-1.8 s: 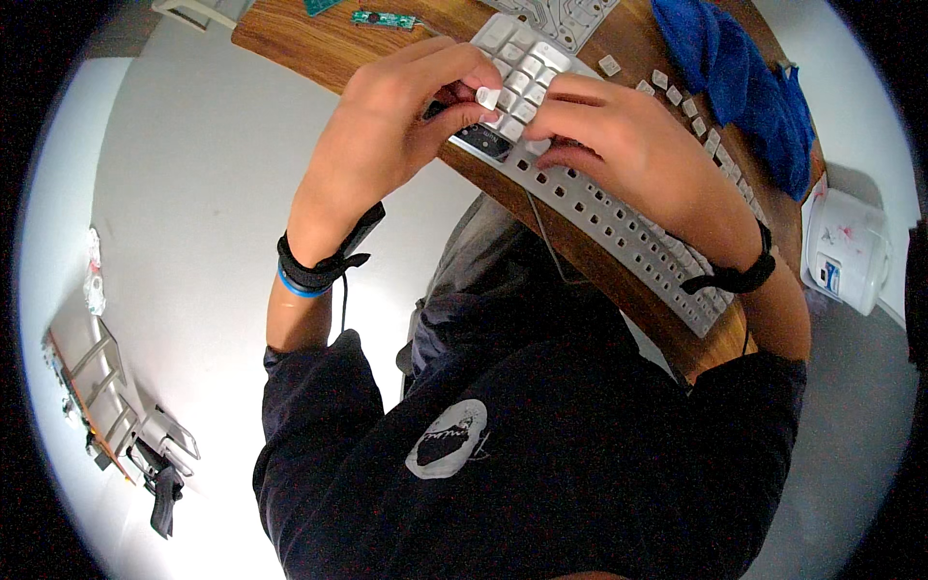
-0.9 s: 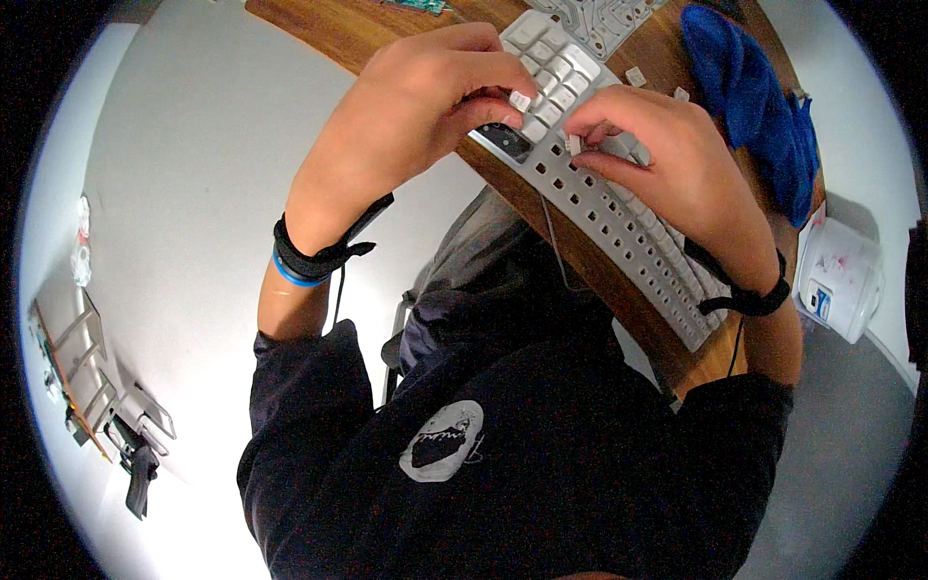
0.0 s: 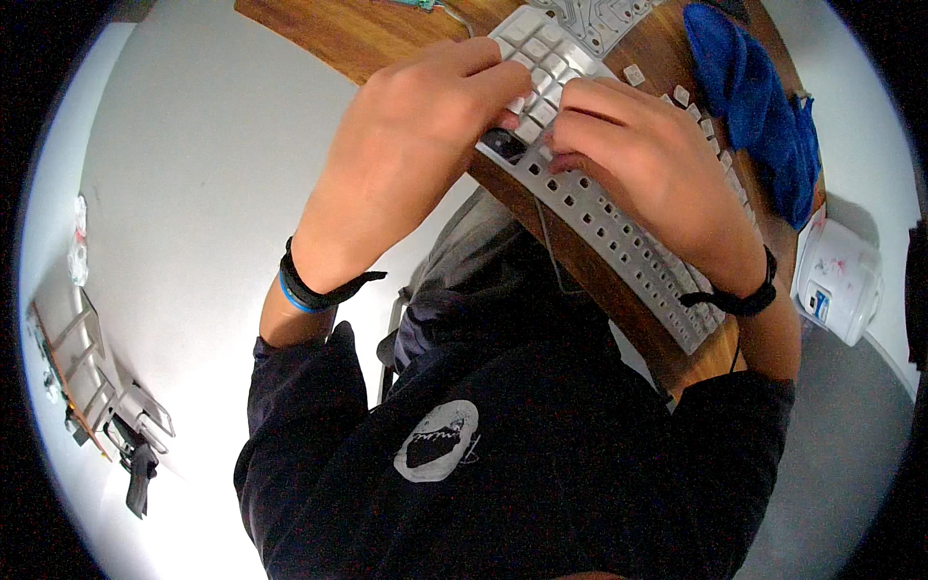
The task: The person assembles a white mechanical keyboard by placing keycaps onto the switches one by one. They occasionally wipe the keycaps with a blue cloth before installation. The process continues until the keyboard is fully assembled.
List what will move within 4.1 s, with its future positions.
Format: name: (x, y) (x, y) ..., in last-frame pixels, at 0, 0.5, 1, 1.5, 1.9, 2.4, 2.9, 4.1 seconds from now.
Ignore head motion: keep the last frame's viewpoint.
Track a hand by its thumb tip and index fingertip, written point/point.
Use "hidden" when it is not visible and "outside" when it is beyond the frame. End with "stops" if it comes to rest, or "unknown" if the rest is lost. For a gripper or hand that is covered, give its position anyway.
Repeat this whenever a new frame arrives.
small white keycap: (548, 149) (551, 146) (585, 158) (608, 157) (577, 149) (559, 156) (554, 162) (564, 170)
left hand: (506, 117)/(519, 87) (503, 110)/(522, 85) (557, 161)/(563, 97) (531, 156)/(538, 115) (519, 147)/(524, 120) (519, 151)/(523, 122) (523, 154)/(521, 127) (517, 149)/(526, 121)
right hand: (574, 166)/(564, 137) (571, 158)/(570, 139) (590, 180)/(586, 143) (603, 166)/(617, 137) (585, 167)/(580, 139) (581, 172)/(566, 143) (576, 178)/(578, 160) (582, 180)/(566, 155)

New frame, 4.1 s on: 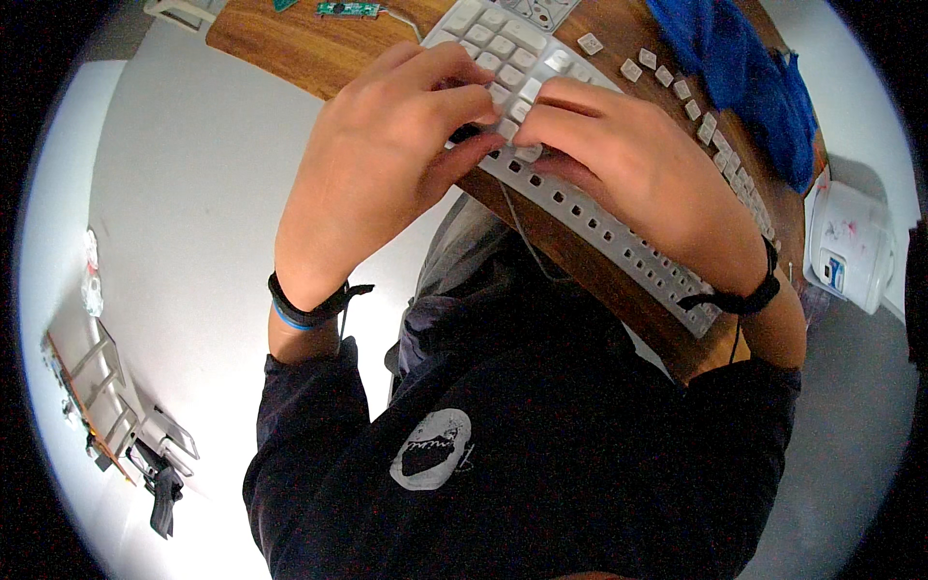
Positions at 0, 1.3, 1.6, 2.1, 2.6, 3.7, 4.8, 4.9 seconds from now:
left hand: (479, 137)/(482, 108) (490, 142)/(476, 118) (493, 137)/(476, 113) (452, 156)/(446, 132) (674, 96)/(705, 105) (679, 84)/(692, 84) (745, 105)/(740, 70) (747, 108)/(742, 72)
right hand: (550, 159)/(526, 135) (535, 168)/(534, 155) (536, 191)/(530, 146) (737, 152)/(736, 135) (718, 154)/(719, 140) (714, 122)/(716, 109) (755, 116)/(753, 97) (756, 117)/(754, 98)

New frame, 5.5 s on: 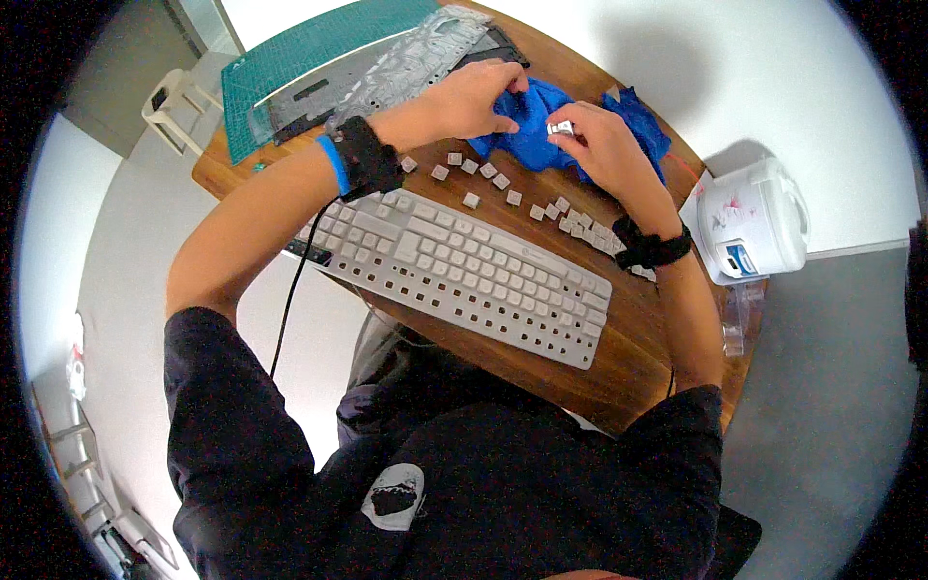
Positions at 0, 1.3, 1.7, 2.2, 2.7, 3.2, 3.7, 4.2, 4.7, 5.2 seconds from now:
small white keycap: (552, 129) hidden hidden hidden (555, 96) (552, 97) (546, 101) (543, 100) (528, 74) (525, 65)
wide white keycap: (564, 128) (546, 91) (553, 96) (557, 94) (572, 99) (566, 98) (561, 99) (566, 97) (550, 98) (548, 100)
blue cloth: (548, 123) (551, 130) (551, 131) (552, 135) (554, 135) (553, 135) (557, 142) (561, 142) (558, 139) (554, 136)
left hand: (514, 133)/(527, 89) (521, 107)/(525, 89) (521, 107)/(523, 88) (534, 108)/(533, 92) (530, 111)/(530, 96) (539, 109)/(549, 80) (540, 124)/(553, 105) (537, 116)/(542, 105) (537, 81)/(528, 88) (530, 70)/(526, 88)
right hand: (549, 140)/(550, 128) (543, 103)/(541, 84) (548, 105)/(546, 89) (542, 105)/(548, 82) (550, 104)/(557, 91) (548, 105)/(561, 86) (544, 106)/(558, 89) (548, 108)/(557, 92) (538, 109)/(542, 85) (543, 114)/(552, 94)

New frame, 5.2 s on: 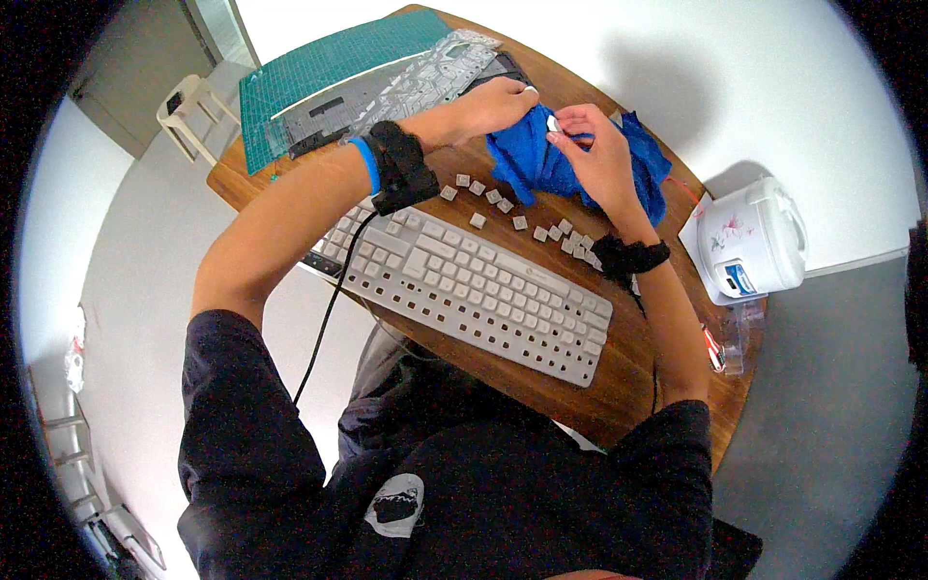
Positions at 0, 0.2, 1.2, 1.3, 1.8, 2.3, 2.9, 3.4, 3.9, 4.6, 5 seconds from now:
small white keycap: (531, 90) (532, 90) (540, 88) (531, 87) (496, 81) (493, 61) (470, 80) (449, 166) (418, 208) hidden hidden
wide white keycap: (552, 125) (552, 130) (569, 142) (574, 145) (561, 166) (536, 121) hidden hidden (453, 208) hidden hidden
blue cloth: (558, 159) (557, 160) (558, 155) (555, 155) (532, 149) (542, 160) (568, 146) (596, 164) stops
left hand: (536, 94)/(532, 112) (533, 95)/(532, 115) (536, 98)/(529, 105) (533, 94)/(523, 97) (503, 91)/(496, 87) (498, 73)/(491, 68) (476, 89)/(472, 100) (442, 181)/(457, 175) (408, 232)/(420, 210) (368, 268)/(379, 235) (366, 270)/(378, 238)
right hand: (548, 138)/(557, 119) (550, 140)/(555, 123) (567, 145)/(567, 133) (570, 149)/(568, 135) (548, 166)/(539, 157) (503, 107)/(523, 105) (583, 87)/(591, 86) (465, 183)/(454, 151) (428, 221)/(414, 197) (410, 278)/(403, 272) (407, 288)/(405, 279)

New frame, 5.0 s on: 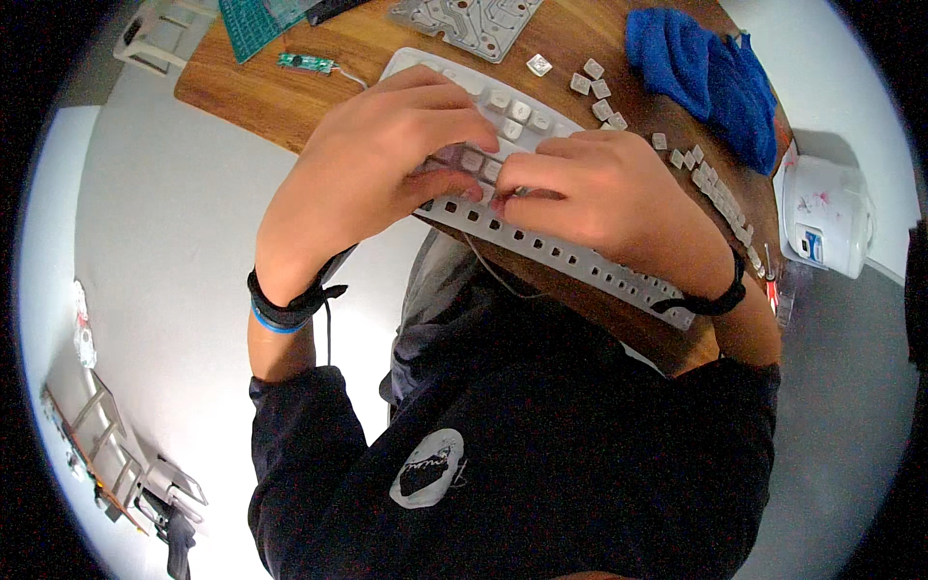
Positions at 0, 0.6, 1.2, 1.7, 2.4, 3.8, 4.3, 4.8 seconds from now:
left hand: (458, 185)/(480, 141) (458, 179)/(482, 139) (472, 194)/(489, 172) (477, 204)/(484, 176) (475, 204)/(490, 163) (467, 179)/(474, 168) (466, 180)/(471, 164) (459, 185)/(469, 167)
right hand: (528, 218)/(528, 207) (522, 214)/(511, 201) (526, 204)/(519, 184) (526, 209)/(522, 195) (519, 198)/(519, 172) (526, 209)/(511, 189) (529, 207)/(515, 190) (534, 210)/(515, 197)

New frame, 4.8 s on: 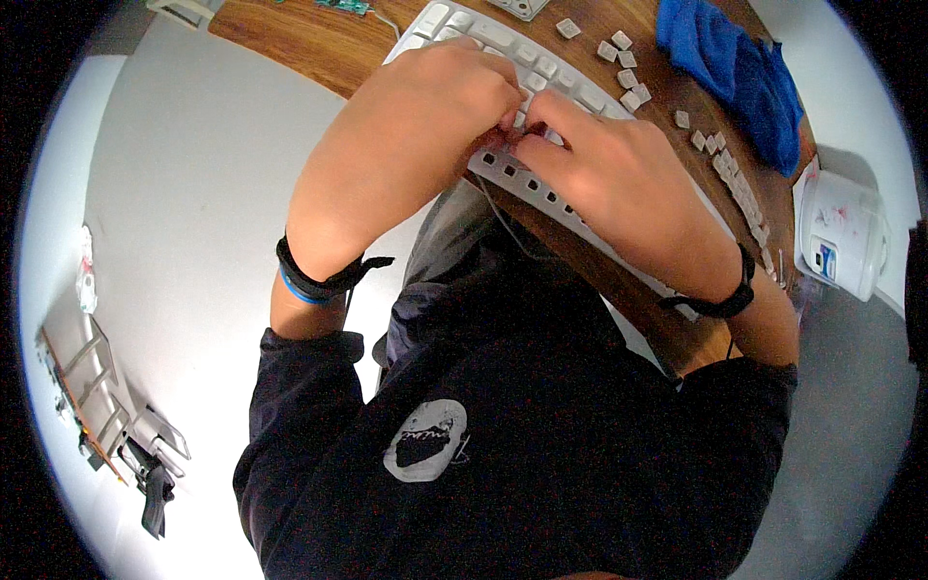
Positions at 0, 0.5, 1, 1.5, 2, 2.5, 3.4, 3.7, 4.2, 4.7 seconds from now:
wide white keycap: hidden hidden (627, 125) (588, 171) (592, 168) (568, 166) (565, 161) (573, 152) (562, 162) (559, 160)
left hand: (481, 129)/(493, 113) (488, 126)/(497, 106) (503, 139)/(514, 114) (523, 140)/(529, 112) (522, 142)/(530, 109) (522, 147)/(522, 114) (539, 129)/(533, 118) (543, 141)/(525, 122) (536, 125)/(512, 116) (521, 119)/(512, 118)
right hand: (554, 162)/(536, 147) (532, 154)/(525, 135) (612, 144)/(587, 110) (598, 189)/(580, 155) (601, 191)/(592, 151) (586, 185)/(565, 147) (572, 177)/(555, 143) (582, 171)/(560, 136) (573, 181)/(552, 143) (574, 176)/(555, 143)

